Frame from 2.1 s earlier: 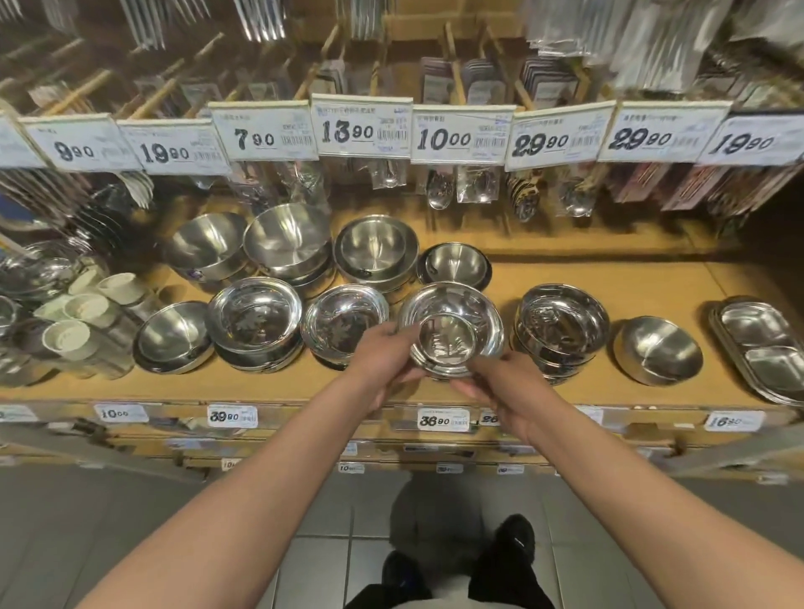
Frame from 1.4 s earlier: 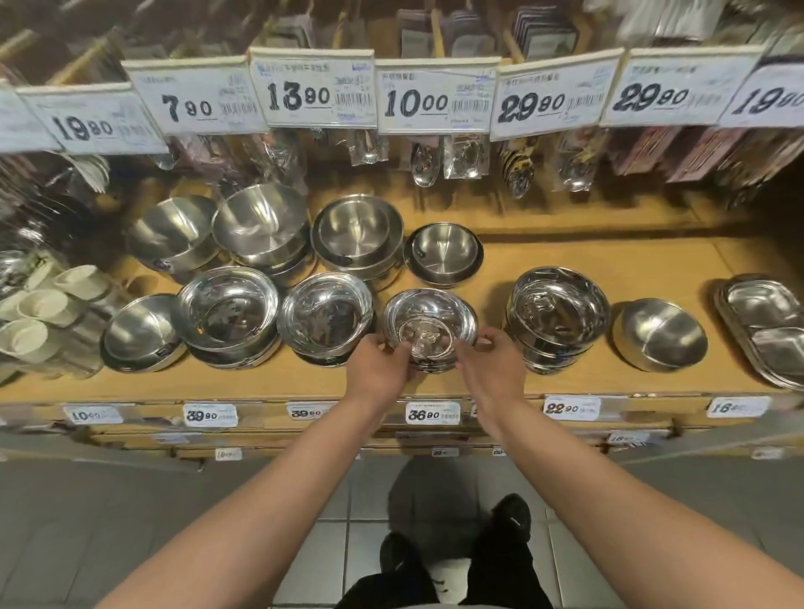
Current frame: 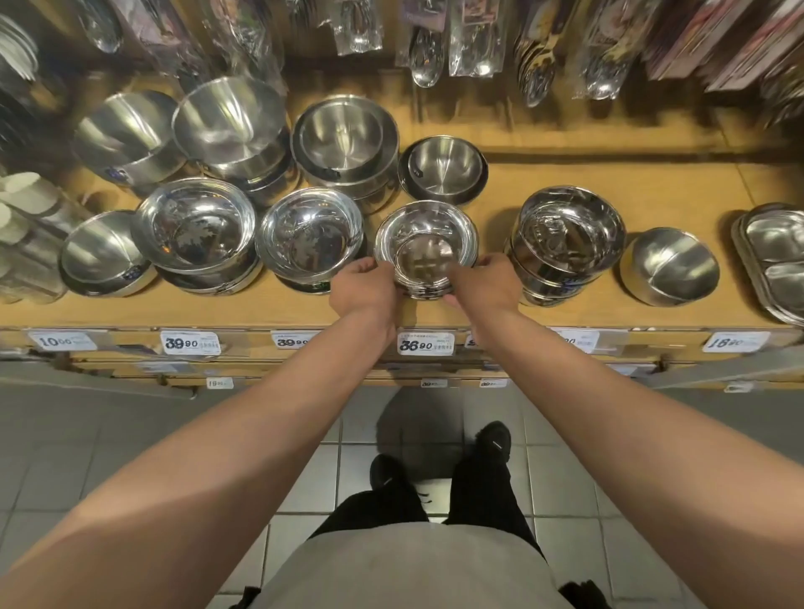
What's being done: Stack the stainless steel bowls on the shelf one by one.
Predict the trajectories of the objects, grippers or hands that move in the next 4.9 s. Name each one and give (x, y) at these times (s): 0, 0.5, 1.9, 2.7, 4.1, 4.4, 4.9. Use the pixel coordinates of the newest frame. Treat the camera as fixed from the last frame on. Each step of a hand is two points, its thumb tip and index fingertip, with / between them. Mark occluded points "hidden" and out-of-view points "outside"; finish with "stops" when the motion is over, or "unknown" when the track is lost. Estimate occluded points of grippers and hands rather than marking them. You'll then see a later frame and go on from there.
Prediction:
shiny wide-rimmed steel bowl: (443, 175) (443, 175) (443, 175) (443, 175) (553, 150) (647, 139) (698, 140)
small brushed steel bowl: (445, 166) (445, 166) (445, 166) (445, 166) (551, 136) (651, 122) (722, 110)
left hand: (387, 269)/(392, 264) (400, 268)/(379, 265) (392, 264)/(387, 261) (416, 182)/(416, 183) (451, 184)/(455, 180) (533, 136)/(539, 129) (647, 127)/(631, 126)
right hand: (443, 265)/(462, 266) (447, 256)/(449, 276) (454, 257)/(452, 262) (562, 128)/(554, 145) (576, 165)/(565, 171) (665, 163)/(658, 163) (723, 182)/(706, 172)

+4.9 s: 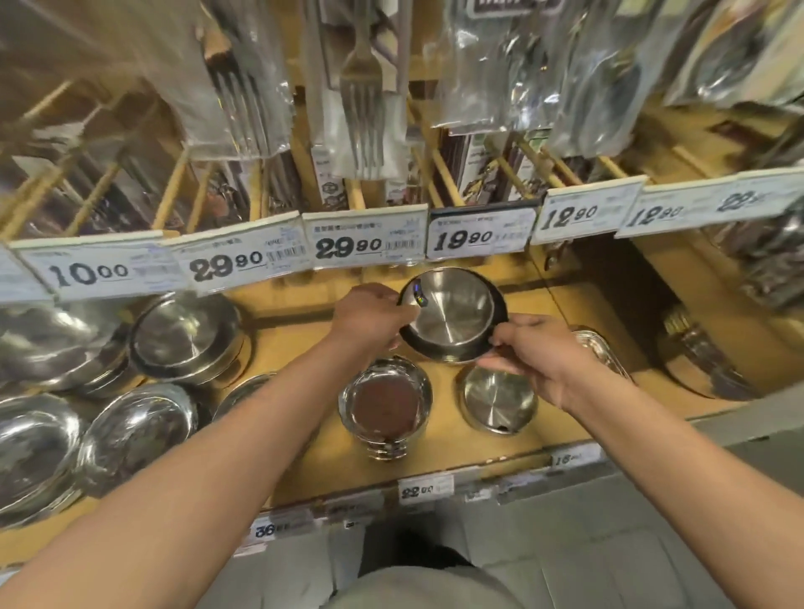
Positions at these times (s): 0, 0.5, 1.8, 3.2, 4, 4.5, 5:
shiny wide-rimmed steel bowl: (452, 321) (415, 332) (263, 421) stops
small brushed steel bowl: (450, 308) (353, 309) (146, 429) (508, 382) (500, 384) (504, 379) (503, 378)
left hand: (418, 311)/(407, 310) (308, 326)/(313, 320) (119, 475)/(133, 438) (483, 389)/(475, 398) (468, 386)/(473, 398) (473, 383)/(478, 392) (475, 382)/(483, 396)
right hand: (489, 344)/(478, 335) (439, 357)/(434, 349) (251, 455)/(284, 441) (531, 378)/(528, 374) (526, 386)/(530, 388) (528, 376)/(518, 362) (527, 373)/(521, 365)

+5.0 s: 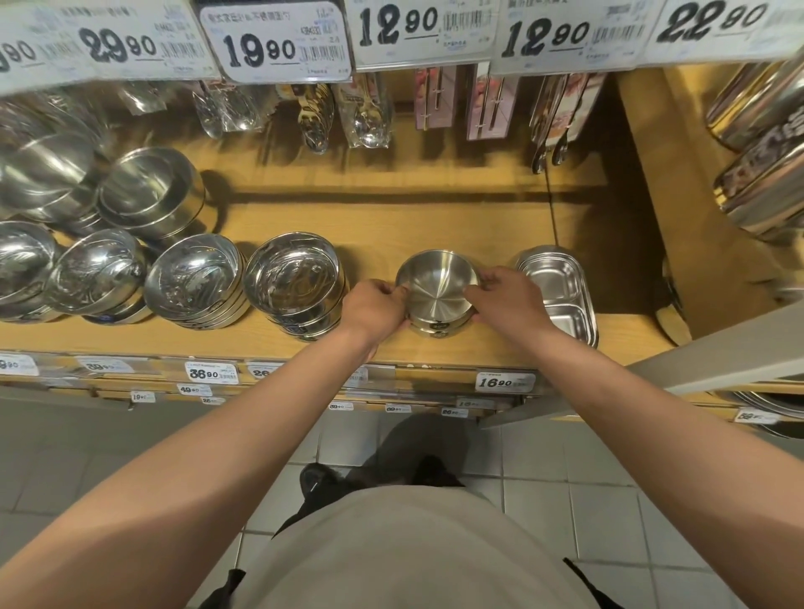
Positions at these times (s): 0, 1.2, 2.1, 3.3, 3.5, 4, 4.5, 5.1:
shiny wide-rimmed steel bowl: (193, 276) (193, 276) (165, 253) (187, 278) (185, 277) stops
small brushed steel bowl: (438, 286) (415, 287) stops
left hand: (405, 283)/(407, 298) (73, 283)/(76, 286) (131, 275)/(131, 276) (141, 311)/(163, 283) (143, 308)/(162, 276) (145, 304)/(166, 275) (128, 311)/(150, 292) outside
right hand: (463, 285)/(467, 277) (188, 289)/(202, 298) (175, 266)/(177, 265) (215, 298)/(227, 284) (215, 298)/(229, 276) (209, 297)/(231, 276) (184, 306)/(193, 303) (115, 312)/(148, 294)

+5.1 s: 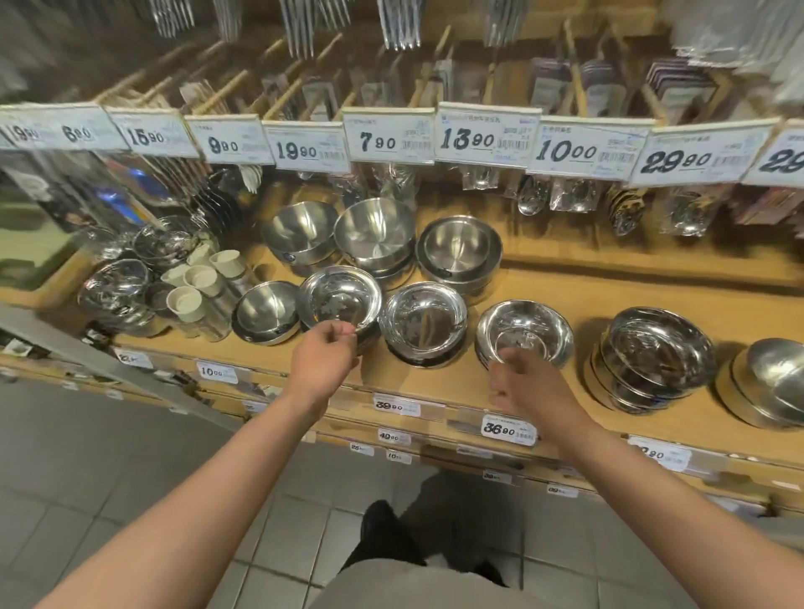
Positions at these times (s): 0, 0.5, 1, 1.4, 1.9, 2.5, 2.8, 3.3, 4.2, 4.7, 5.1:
shiny wide-rimmed steel bowl: (423, 319) (422, 317) (440, 316) (513, 321) (524, 323) (529, 333) (531, 332) hidden hidden hidden hidden
shiny wide-rimmed steel bowl: (339, 299) (339, 299) (340, 298) (380, 291) (427, 303) (430, 313) (453, 315) (536, 303) (528, 329) stops
left hand: (349, 335)/(359, 332) (302, 297)/(299, 297) (313, 292)/(318, 290) (345, 293)/(352, 285) (389, 315)/(391, 309) (393, 319)/(391, 310) (413, 304)/(415, 299) (500, 276)/(488, 281) (497, 340)/(489, 344) (494, 335)/(488, 343) (495, 338)/(491, 332)
right hand: (491, 362)/(495, 347) (444, 335)/(451, 344) (476, 336)/(474, 327) (547, 346)/(551, 334) (565, 337)/(565, 327) (542, 351)/(547, 355) (556, 355)/(554, 378) (576, 328)/(578, 305) (574, 312)/(591, 324) (562, 315)/(575, 321) (572, 313)/(585, 319)

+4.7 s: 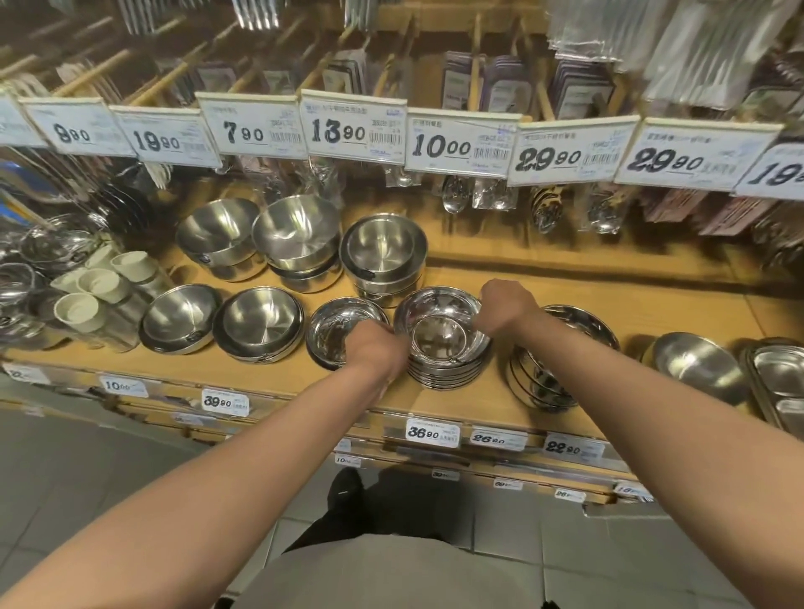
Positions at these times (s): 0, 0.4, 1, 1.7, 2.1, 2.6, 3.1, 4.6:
left hand: (412, 337)/(407, 345) (413, 339)/(409, 333) (394, 323)/(400, 311) (397, 304)/(405, 307) (394, 321)/(392, 328) (398, 311)/(402, 309) (400, 320)/(402, 294) (290, 332)/(297, 329)
right hand: (480, 314)/(490, 320) (489, 312)/(498, 318) (472, 338)/(489, 347) (488, 347)/(485, 351) (490, 339)/(488, 342) (488, 342)/(485, 350) (476, 332)/(485, 328) (427, 348)/(416, 362)

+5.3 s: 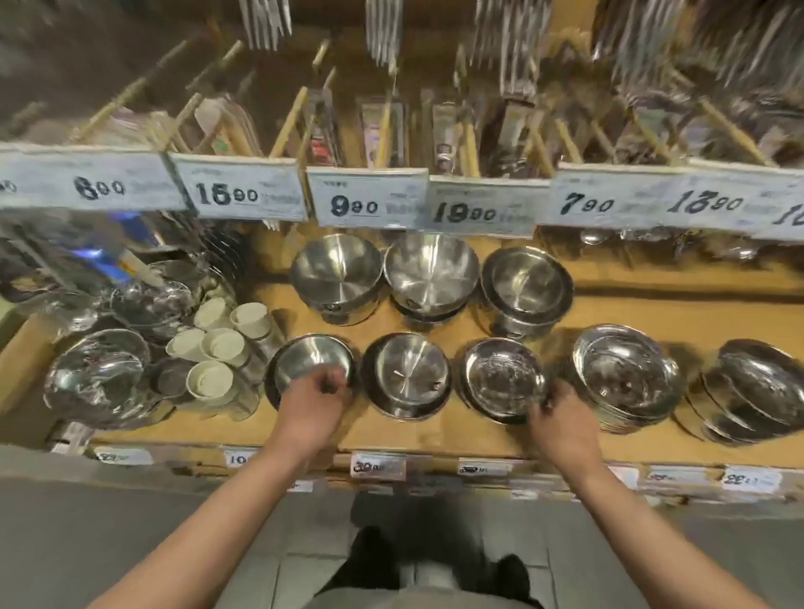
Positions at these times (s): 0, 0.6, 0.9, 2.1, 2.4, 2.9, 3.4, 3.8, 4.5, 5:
small brushed steel bowl: (410, 370) (414, 368) (415, 370) (415, 372) (488, 351) (680, 336) (801, 323) outside outside outside
small polished steel bowl: (502, 377) (499, 377) (500, 380) (622, 371) (707, 347) outside outside outside outside outside
left hand: (345, 388)/(352, 387) (392, 374)/(388, 372) (374, 381)/(374, 357) (392, 361)/(379, 365) (455, 352)/(449, 355) (631, 338)/(623, 338) (742, 320)/(744, 324) outside outside outside
right hand: (531, 399)/(544, 392) (515, 400)/(533, 403) (519, 403)/(546, 395) (653, 405)/(646, 395) (751, 377)/(736, 369) outside outside outside outside outside

